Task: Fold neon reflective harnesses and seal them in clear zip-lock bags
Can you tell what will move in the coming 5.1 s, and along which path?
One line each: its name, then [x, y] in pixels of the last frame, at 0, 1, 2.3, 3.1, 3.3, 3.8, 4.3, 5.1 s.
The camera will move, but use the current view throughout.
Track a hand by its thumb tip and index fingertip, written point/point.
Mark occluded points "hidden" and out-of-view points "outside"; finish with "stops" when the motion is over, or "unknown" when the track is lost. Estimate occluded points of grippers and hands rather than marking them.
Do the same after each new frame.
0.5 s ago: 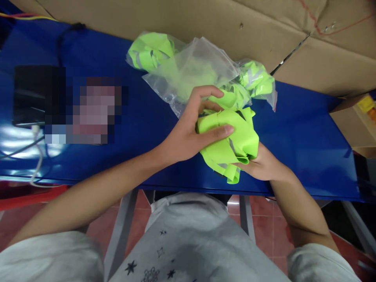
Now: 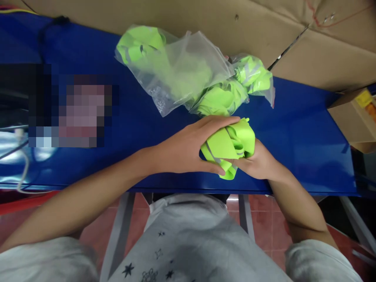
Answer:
neon reflective harness: [230, 145] [220, 137] [230, 152] [223, 135] [222, 131] [233, 144] [260, 110] [242, 116]
clear zip-lock bag: [179, 72] [179, 72] [179, 72] [179, 72] [179, 72] [179, 72] [189, 64] [193, 119]
left hand: [228, 177]/[243, 122] [230, 136]/[224, 106] [229, 156]/[232, 108] [236, 152]/[231, 121] [233, 133]/[225, 132] [234, 155]/[225, 119] [237, 113]/[243, 70] [220, 147]/[232, 85]
right hand: [221, 160]/[218, 152] [215, 166]/[213, 163] unknown

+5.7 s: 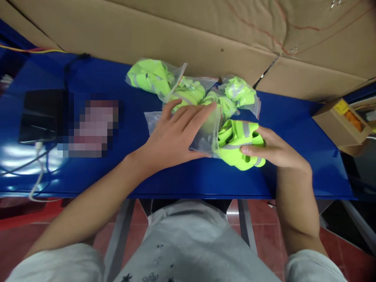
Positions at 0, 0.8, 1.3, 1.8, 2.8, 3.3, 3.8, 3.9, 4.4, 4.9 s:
neon reflective harness: [240, 144] [222, 151] [218, 142] [219, 142] [210, 137] [191, 166] [181, 159] [181, 157] [178, 143] [183, 145]
clear zip-lock bag: [185, 132] [176, 142] [177, 140] [184, 137] [202, 134] [192, 159] [186, 156] [186, 156] [186, 142] [189, 143]
left hand: [211, 156]/[218, 106] [206, 159]/[222, 131] [216, 160]/[222, 124] [216, 157]/[242, 123] [235, 137]/[248, 102] [230, 161]/[235, 120] [202, 136]/[208, 140] [200, 131]/[206, 140] [185, 109]/[191, 118] [182, 107]/[193, 114]
right hand: [238, 149]/[230, 129] [215, 153]/[215, 138] [226, 144]/[224, 127] [225, 140]/[234, 132] [251, 119]/[230, 138] [223, 159]/[212, 160] [219, 158]/[219, 156] [218, 157]/[217, 154] [222, 138]/[225, 146] [225, 134]/[224, 135]

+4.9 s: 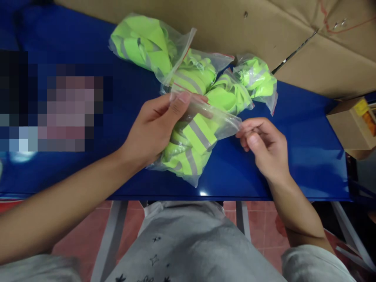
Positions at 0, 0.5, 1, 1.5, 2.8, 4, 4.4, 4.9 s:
neon reflective harness: [189, 144] [190, 152] [192, 161] [193, 163] [201, 178] [212, 151] [198, 55] [194, 54]
clear zip-lock bag: [193, 138] [192, 145] [193, 153] [195, 155] [204, 170] [216, 148] [200, 53] [195, 49]
left hand: [192, 94]/[203, 104] [195, 96]/[209, 106] [206, 109]/[218, 119] [210, 112]/[216, 124] [223, 145]/[221, 139] [224, 155]/[216, 116] outside [190, 97]/[182, 52]
right hand: [243, 134]/[240, 134] [229, 140]/[232, 144] [227, 145]/[232, 150] [228, 147]/[231, 151] [220, 148]/[226, 153] [270, 120]/[252, 127] [252, 119]/[240, 123] [229, 139]/[222, 140]

